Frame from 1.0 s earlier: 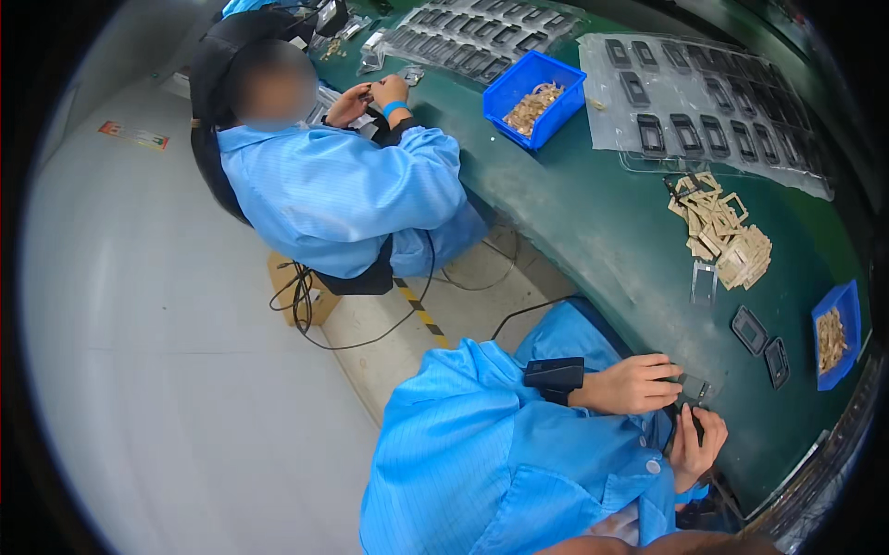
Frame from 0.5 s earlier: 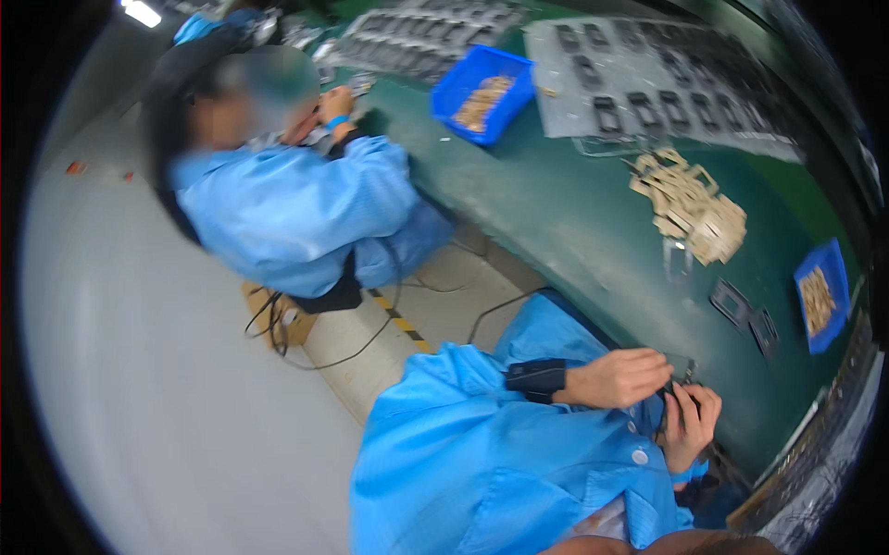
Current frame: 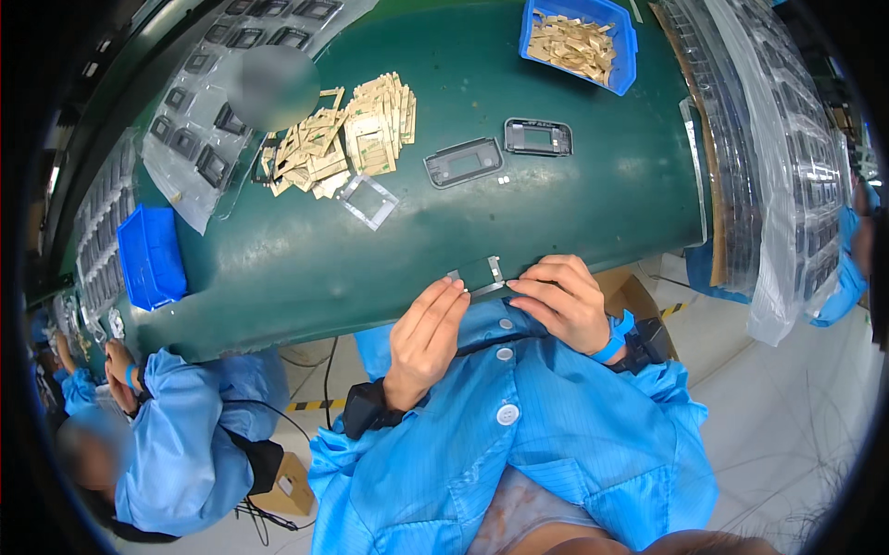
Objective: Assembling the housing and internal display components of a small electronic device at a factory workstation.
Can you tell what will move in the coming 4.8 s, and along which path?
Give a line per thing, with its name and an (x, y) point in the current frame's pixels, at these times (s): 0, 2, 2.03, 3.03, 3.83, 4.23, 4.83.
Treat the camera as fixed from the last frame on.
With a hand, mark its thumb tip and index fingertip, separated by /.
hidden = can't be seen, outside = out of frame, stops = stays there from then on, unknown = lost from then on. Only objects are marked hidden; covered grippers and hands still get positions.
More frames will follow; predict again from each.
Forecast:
black adhesive frame with tan backing: (476, 276) (476, 267) (475, 265) (461, 282) (467, 277) (475, 271) (453, 242)
left hand: (455, 305)/(462, 295) (490, 291)/(482, 274) (490, 289)/(483, 275) (435, 265)/(447, 271) (460, 277)/(460, 260) (461, 271)/(463, 263) (466, 269)/(479, 264)
right hand: (517, 304)/(517, 283) (527, 250)/(530, 246) (527, 250)/(529, 246) (488, 252)/(491, 241) (500, 261)/(497, 249) (491, 265)/(489, 252) (491, 269)/(490, 250)

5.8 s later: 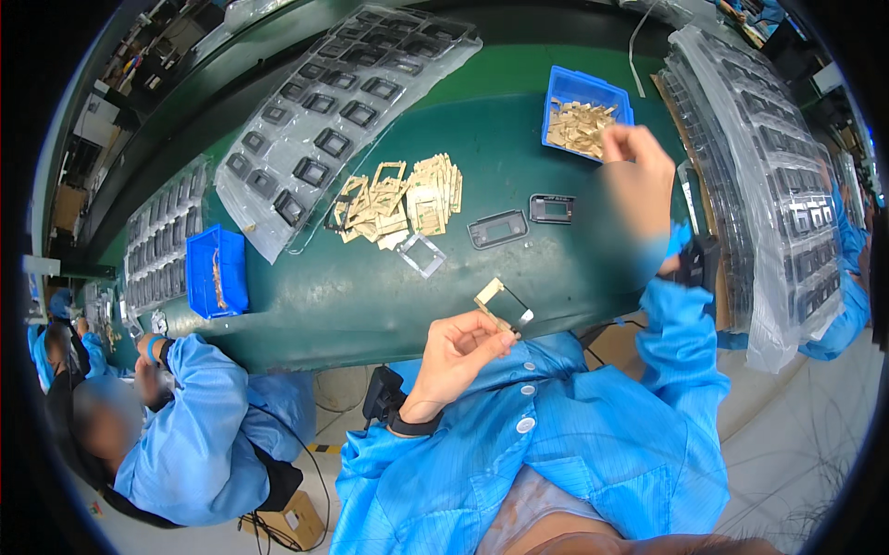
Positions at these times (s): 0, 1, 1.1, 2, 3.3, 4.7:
black adhesive frame with tan backing: (503, 305) (484, 292) (484, 292) (486, 310) (514, 300) (485, 283)
left hand: (508, 335)/(509, 336) (475, 315)/(476, 327) (478, 315)/(480, 328) (456, 325)/(468, 338) (480, 305)/(492, 304) (489, 303)/(493, 297)
right hand: (605, 150)/(602, 144) (518, 308)/(520, 291) (518, 306)/(521, 290) (531, 289)/(529, 285) (522, 280)/(510, 275) (509, 301)/(506, 288)

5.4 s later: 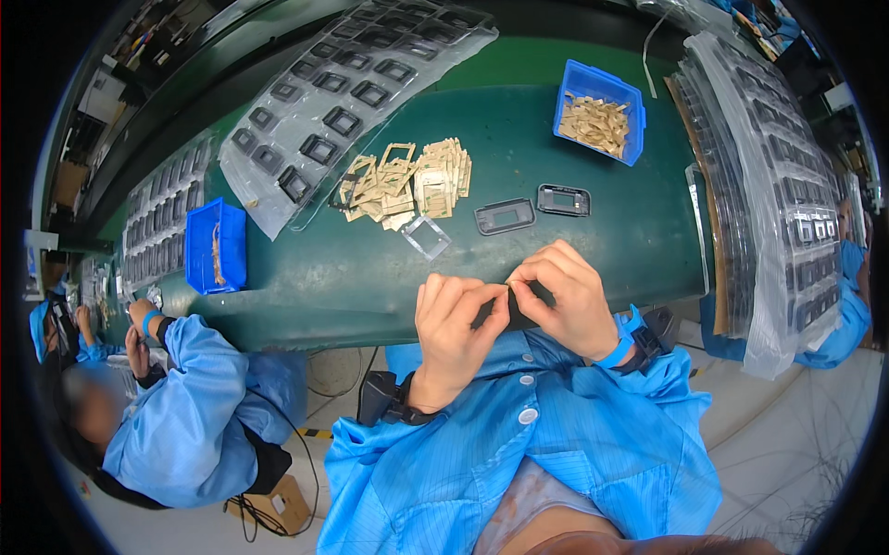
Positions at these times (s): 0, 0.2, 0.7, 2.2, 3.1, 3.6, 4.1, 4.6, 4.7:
black adhesive frame with tan backing: (503, 294) (510, 297) (507, 295) (479, 283) (497, 251) (506, 235) (518, 251) (527, 265) (527, 267)
left hand: (498, 296)/(499, 288) (500, 300)/(498, 292) (498, 295)/(497, 289) (443, 273)/(447, 274) (421, 242)/(436, 236) (486, 262)/(493, 254) (494, 277)/(501, 278) (505, 289)/(507, 292) (506, 289)/(507, 294)
right hand: (516, 289)/(521, 280) (520, 292)/(523, 284) (516, 293)/(516, 280) (635, 117)/(637, 105) (514, 269)/(507, 267) (519, 252)/(510, 249) (528, 272)/(535, 261) (527, 287)/(536, 279) (528, 289)/(536, 281)

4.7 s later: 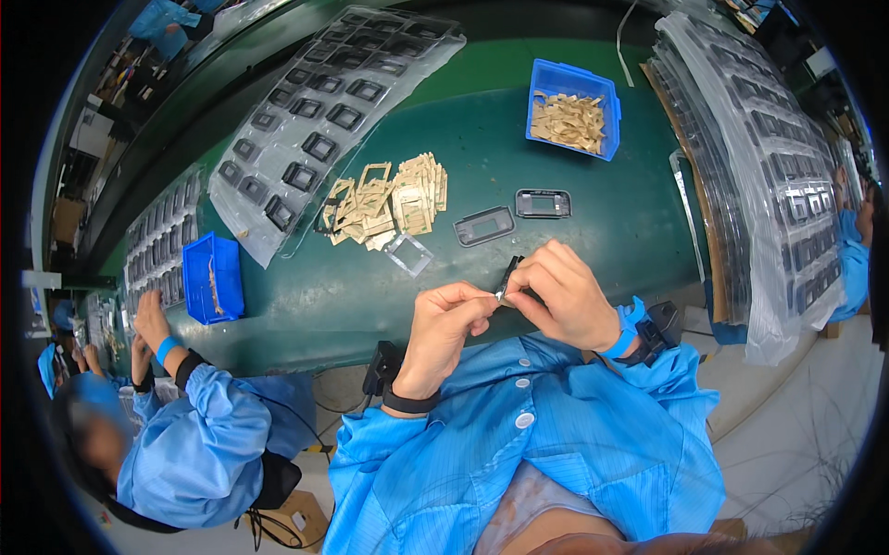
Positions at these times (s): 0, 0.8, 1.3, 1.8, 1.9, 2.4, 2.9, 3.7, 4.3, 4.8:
black adhesive frame with tan backing: (510, 275) (523, 275) (528, 269) (511, 261) (501, 275) (522, 317) (514, 320) (534, 360) (527, 367) (532, 347)
left hand: (491, 298)/(492, 303) (500, 302)/(503, 306) (504, 298)/(508, 301) (480, 287)/(485, 289) (483, 301)/(484, 302) (472, 326)/(515, 312) (449, 324)/(502, 300) (490, 353)/(517, 342) (489, 355)/(517, 346) (475, 286)/(501, 252)
right hand: (512, 296)/(518, 289) (522, 301)/(528, 293) (520, 291)/(529, 282) (597, 233)/(609, 236) (627, 140)/(631, 140) (596, 126)/(599, 121) (555, 93)/(562, 82) (540, 321)/(538, 311) (531, 350)/(535, 337) (547, 331)/(553, 326)

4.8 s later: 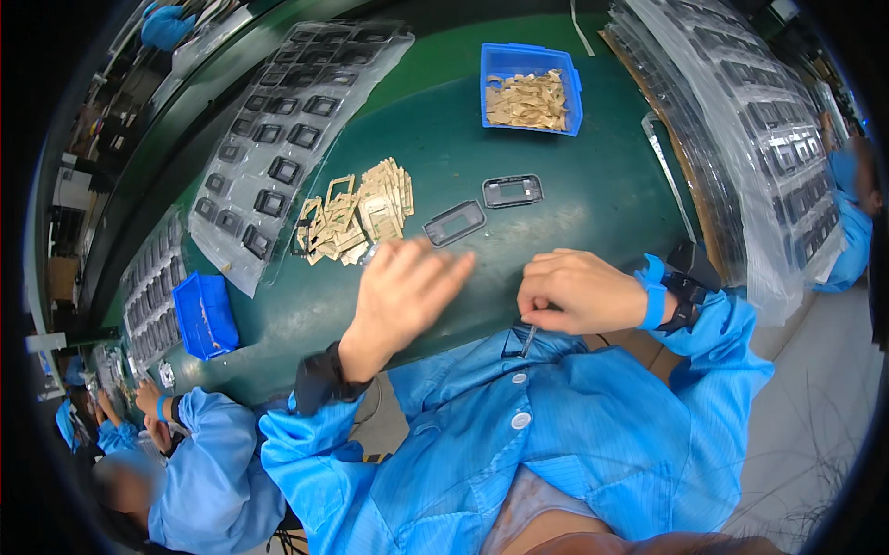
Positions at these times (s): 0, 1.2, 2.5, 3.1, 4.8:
black adhesive frame with tan backing: (520, 341) (489, 303) stops
dark plastic device housing: (454, 223) (479, 306) stops
left hand: (452, 288)/(472, 251) (478, 339)/(447, 309) (475, 337)/(462, 329) stops
right hand: (533, 323)/(538, 317) (511, 291)/(513, 295) stops

